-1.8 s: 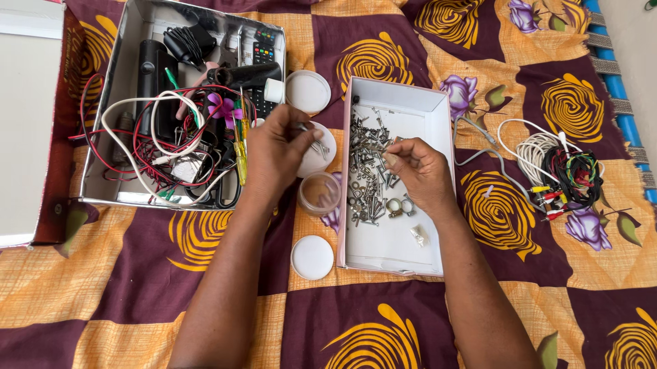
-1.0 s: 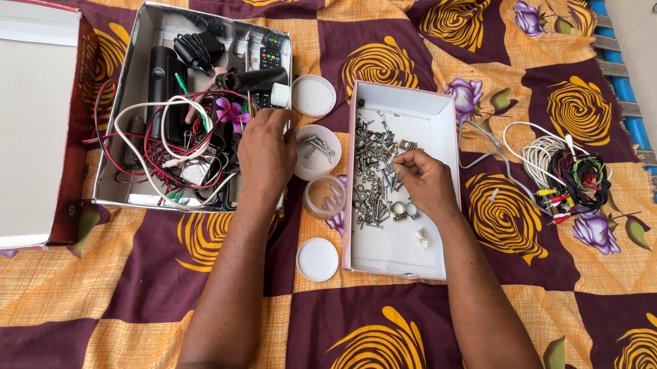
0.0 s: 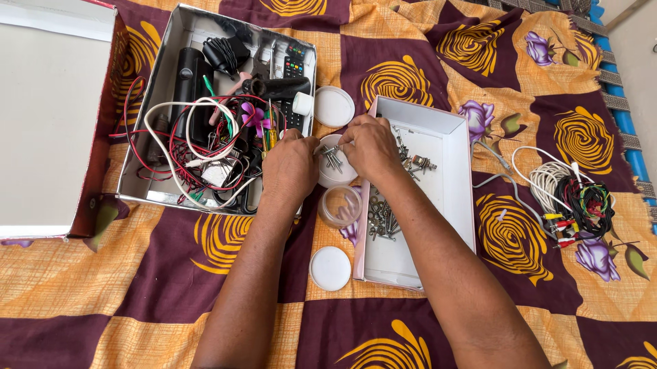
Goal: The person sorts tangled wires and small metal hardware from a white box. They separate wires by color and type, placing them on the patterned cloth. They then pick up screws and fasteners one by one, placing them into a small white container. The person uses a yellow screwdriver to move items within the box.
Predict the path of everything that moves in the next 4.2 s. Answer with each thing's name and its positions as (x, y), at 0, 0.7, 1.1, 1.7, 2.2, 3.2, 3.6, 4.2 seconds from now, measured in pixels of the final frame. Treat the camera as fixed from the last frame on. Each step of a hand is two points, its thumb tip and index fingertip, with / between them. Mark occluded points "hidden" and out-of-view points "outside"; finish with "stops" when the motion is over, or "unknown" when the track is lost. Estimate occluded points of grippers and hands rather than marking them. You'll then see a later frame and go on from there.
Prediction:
right hand: (342, 147)/(341, 143) (339, 150)/(332, 151) (328, 159)/(326, 151) (337, 144)/(330, 137) (350, 160)/(334, 161) (357, 162)/(347, 159) (345, 163)/(346, 165) (339, 171)/(336, 166)

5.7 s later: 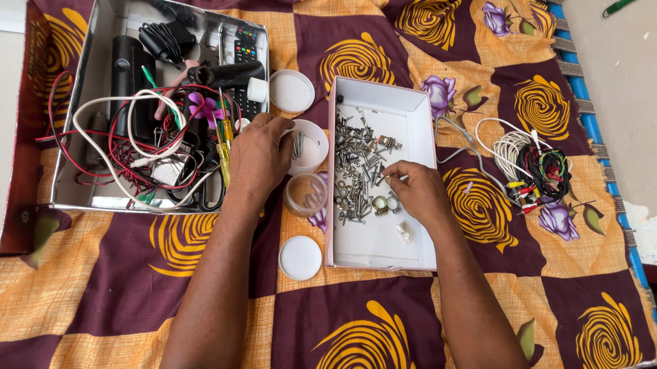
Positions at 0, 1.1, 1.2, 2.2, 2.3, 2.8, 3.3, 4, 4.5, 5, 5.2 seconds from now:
left hand: (293, 136)/(291, 126) (292, 136)/(290, 127) (292, 136)/(290, 127) (292, 137)/(290, 128) (292, 136)/(290, 127) (292, 137)/(290, 129) (293, 136)/(290, 127) (295, 136)/(291, 129) (350, 178)/(359, 164) (319, 185)/(321, 178) (312, 182)/(314, 178)
right hand: (388, 182)/(387, 176) (388, 186)/(387, 169) (385, 183)/(385, 164) (395, 158)/(390, 147) (390, 158)/(385, 147) (350, 176)/(342, 160) (356, 175)/(352, 166) (352, 175)/(353, 170) (362, 169)/(354, 166) (367, 163)/(366, 158) (369, 163)/(368, 158)

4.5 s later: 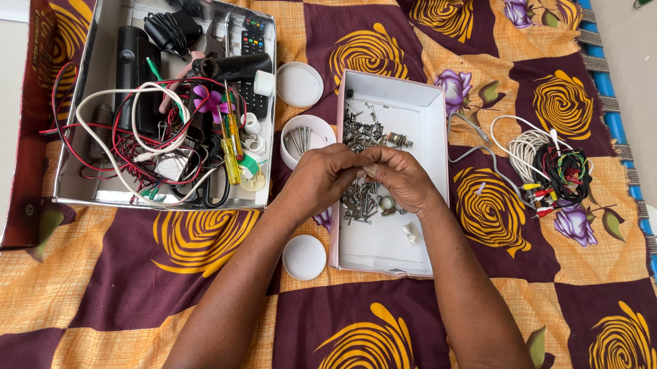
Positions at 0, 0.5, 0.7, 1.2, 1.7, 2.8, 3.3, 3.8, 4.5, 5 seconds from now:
small metal screw: hidden hidden hidden hidden hidden hidden hidden (368, 180) (380, 168) (365, 167)
left hand: (358, 176)/(367, 161) (326, 181)/(328, 174) (319, 178)/(321, 174) (308, 169)/(309, 158) (306, 173)/(301, 165) (350, 187)/(340, 178) (343, 161)/(326, 158) (324, 140)/(311, 142) (367, 182)/(372, 166) (362, 173)/(359, 165)
right hand: (370, 166)/(362, 163) (375, 160)/(375, 155) (377, 159)/(377, 155) (388, 156)/(387, 149) (437, 192)/(453, 150) (393, 183)/(398, 171) (375, 185)/(376, 179) (371, 188)/(371, 182) (387, 176)/(384, 172) (390, 168)/(386, 164)

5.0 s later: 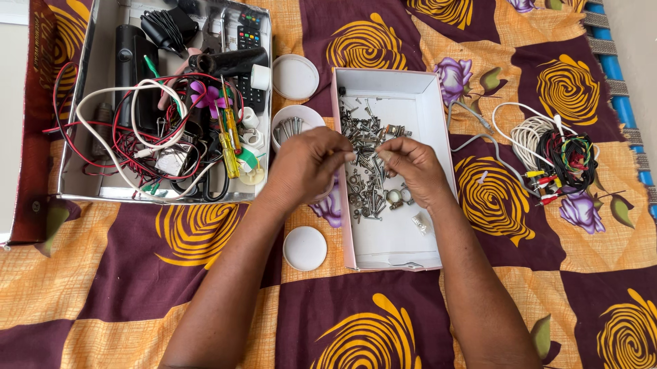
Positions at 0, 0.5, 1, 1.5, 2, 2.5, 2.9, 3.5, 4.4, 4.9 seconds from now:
left hand: (351, 160)/(348, 152) (317, 159)/(318, 155) (311, 135)/(307, 130) (311, 135)/(307, 130) (313, 137)/(309, 134) (364, 172)/(370, 154) (361, 171)/(363, 163) (319, 166)/(317, 162) (307, 139)/(307, 133) (308, 138)/(308, 133)
right hand: (382, 156)/(378, 152) (381, 163)/(381, 160) (366, 176)/(365, 169) (365, 176)/(364, 170) (367, 171)/(369, 166) (380, 159)/(372, 162) (379, 162)/(370, 163) (386, 157)/(383, 150) (364, 180)/(366, 173) (356, 179)/(356, 174)

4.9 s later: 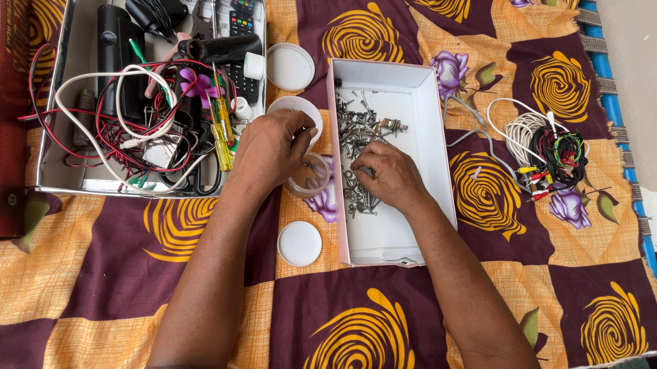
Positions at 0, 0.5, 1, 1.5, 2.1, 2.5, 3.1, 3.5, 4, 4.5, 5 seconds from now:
small metal screw: hidden (355, 168) (367, 152) (363, 162) hidden hidden hidden hidden hidden hidden hidden
small metal screw: hidden hidden hidden hidden hidden hidden hidden hidden (374, 177) (384, 155) (366, 164)
left hand: (308, 133)/(308, 127) (308, 134)/(309, 128) (324, 143)/(324, 135) (359, 172)/(362, 160) (321, 163)/(317, 160) (319, 137)/(313, 132) (319, 136)/(313, 131) (320, 135)/(313, 131) (319, 135)/(313, 130) (319, 136)/(313, 130) (356, 171)/(361, 152)
right hand: (355, 175)/(355, 169) (358, 176)/(359, 170) (378, 154)/(373, 149) (370, 162)/(374, 152) (376, 154)/(378, 150) (362, 176)/(360, 166) (375, 174)/(370, 163) (381, 172)/(376, 164) (377, 184)/(377, 173) (385, 160)/(388, 158) (373, 167)/(372, 160)

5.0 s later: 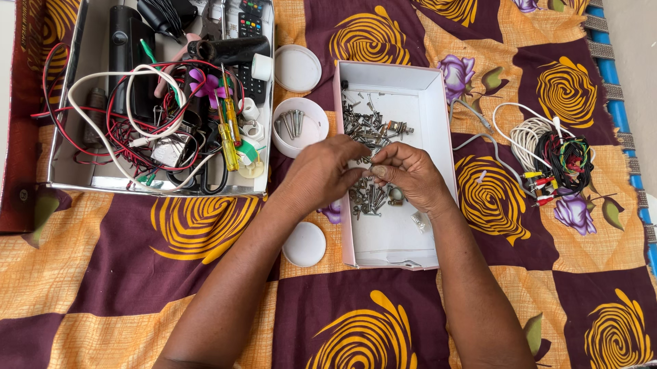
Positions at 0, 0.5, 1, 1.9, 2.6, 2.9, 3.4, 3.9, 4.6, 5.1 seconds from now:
small metal screw: (370, 166) (355, 157) hidden hidden hidden hidden hidden hidden hidden hidden
small metal screw: hidden hidden hidden hidden hidden (376, 174) (385, 164) (382, 169) hidden hidden
left hand: (360, 173)/(365, 155) (348, 163)/(348, 158) (322, 150)/(316, 147) (322, 136)/(317, 131) (322, 136)/(317, 133) (321, 136)/(317, 132) (334, 145)/(334, 139) (378, 182)/(385, 172) (321, 157)/(319, 154) (320, 141)/(318, 136)
right hand: (377, 169)/(376, 162) (386, 155)/(387, 150) (387, 153)/(391, 150) (383, 178)/(382, 170) (382, 181)/(383, 176) (379, 181)/(381, 174) (385, 168)/(384, 166) (393, 176)/(385, 175) (393, 161)/(390, 158) (388, 186)/(384, 176)

